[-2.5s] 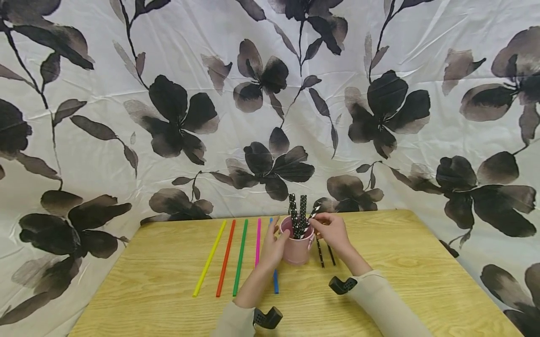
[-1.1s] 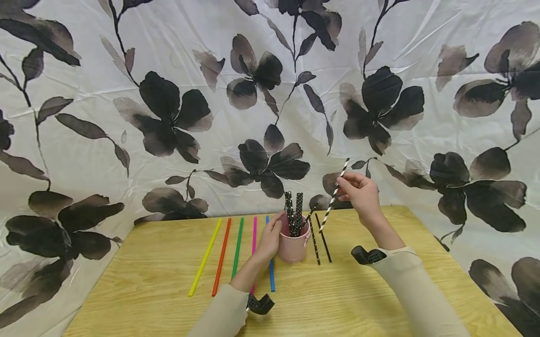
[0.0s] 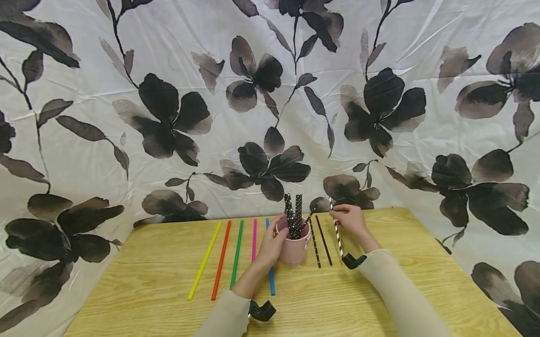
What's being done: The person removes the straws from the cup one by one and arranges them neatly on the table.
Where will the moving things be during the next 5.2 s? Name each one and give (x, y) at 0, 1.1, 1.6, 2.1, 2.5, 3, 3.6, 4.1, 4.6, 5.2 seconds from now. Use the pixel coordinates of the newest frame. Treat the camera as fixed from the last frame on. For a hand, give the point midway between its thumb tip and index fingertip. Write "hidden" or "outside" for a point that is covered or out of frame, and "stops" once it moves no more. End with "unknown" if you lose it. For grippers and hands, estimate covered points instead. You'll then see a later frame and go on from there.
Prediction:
black and white striped straw: (337, 229) (333, 237) stops
right hand: (322, 210) (319, 222) (318, 223) (318, 224) (319, 224) (319, 224) (319, 222) (310, 211) (302, 216) (299, 218)

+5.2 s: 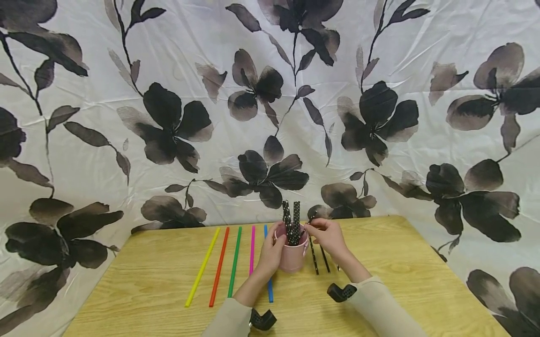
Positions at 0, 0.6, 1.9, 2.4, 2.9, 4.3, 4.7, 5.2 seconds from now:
black patterned straw: (305, 229) (318, 209) (343, 229) (342, 238) (339, 241) stops
right hand: (298, 224) (313, 202) (327, 206) (327, 218) (325, 223) (322, 228) stops

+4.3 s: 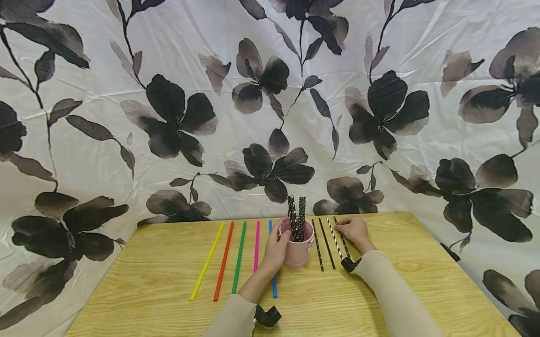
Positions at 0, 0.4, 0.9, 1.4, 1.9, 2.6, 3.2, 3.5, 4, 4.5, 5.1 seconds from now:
black dotted straw: hidden hidden hidden hidden hidden (299, 217) (302, 217) (308, 211) (333, 196) (350, 207) (354, 223)
right hand: (327, 224) (327, 223) (327, 222) (314, 207) (299, 204) (293, 212) (293, 209) (300, 199) (328, 180) (338, 186) (339, 203)

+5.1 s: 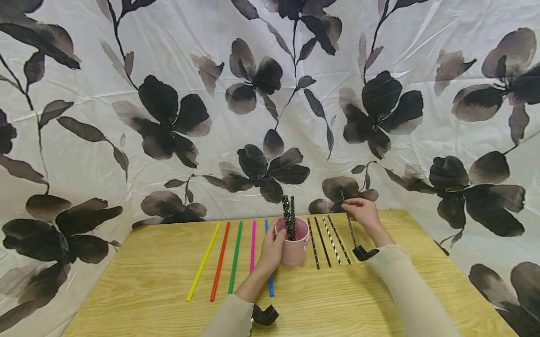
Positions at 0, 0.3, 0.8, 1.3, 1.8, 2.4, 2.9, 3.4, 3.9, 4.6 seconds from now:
black dotted straw: (349, 222) (348, 228) (346, 234) (346, 236) stops
right hand: (335, 203) (333, 210) (330, 216) (330, 220) (329, 223) (329, 223) (329, 223) (329, 223) (329, 223) (318, 209)

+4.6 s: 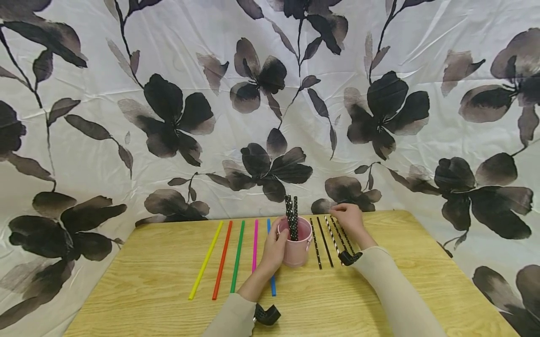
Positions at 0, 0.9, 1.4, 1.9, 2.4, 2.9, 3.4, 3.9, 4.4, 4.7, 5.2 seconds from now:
black dotted straw: (295, 218) (295, 218) (295, 218) (293, 219) (294, 218) (299, 212) (309, 204) (321, 196) (338, 206) (343, 213) (349, 225)
right hand: (321, 209) (291, 206) (289, 209) (284, 211) (284, 209) (290, 199) (301, 186) (315, 178) (327, 183) (330, 190) (333, 200)

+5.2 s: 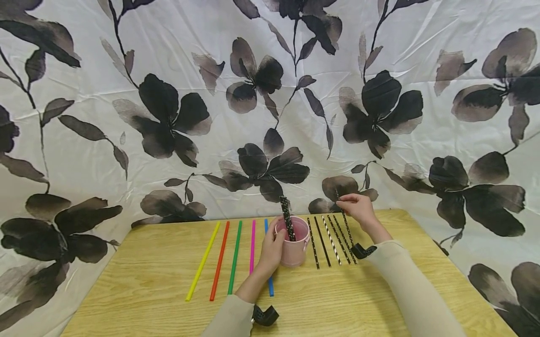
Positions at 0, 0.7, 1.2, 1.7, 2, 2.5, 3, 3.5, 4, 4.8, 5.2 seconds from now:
black dotted straw: (346, 224) (351, 232) (351, 234) stops
right hand: (329, 200) (335, 212) (335, 217) (333, 219) (334, 220) (333, 220) (333, 221) (334, 221) (334, 220) (316, 202) (291, 196)

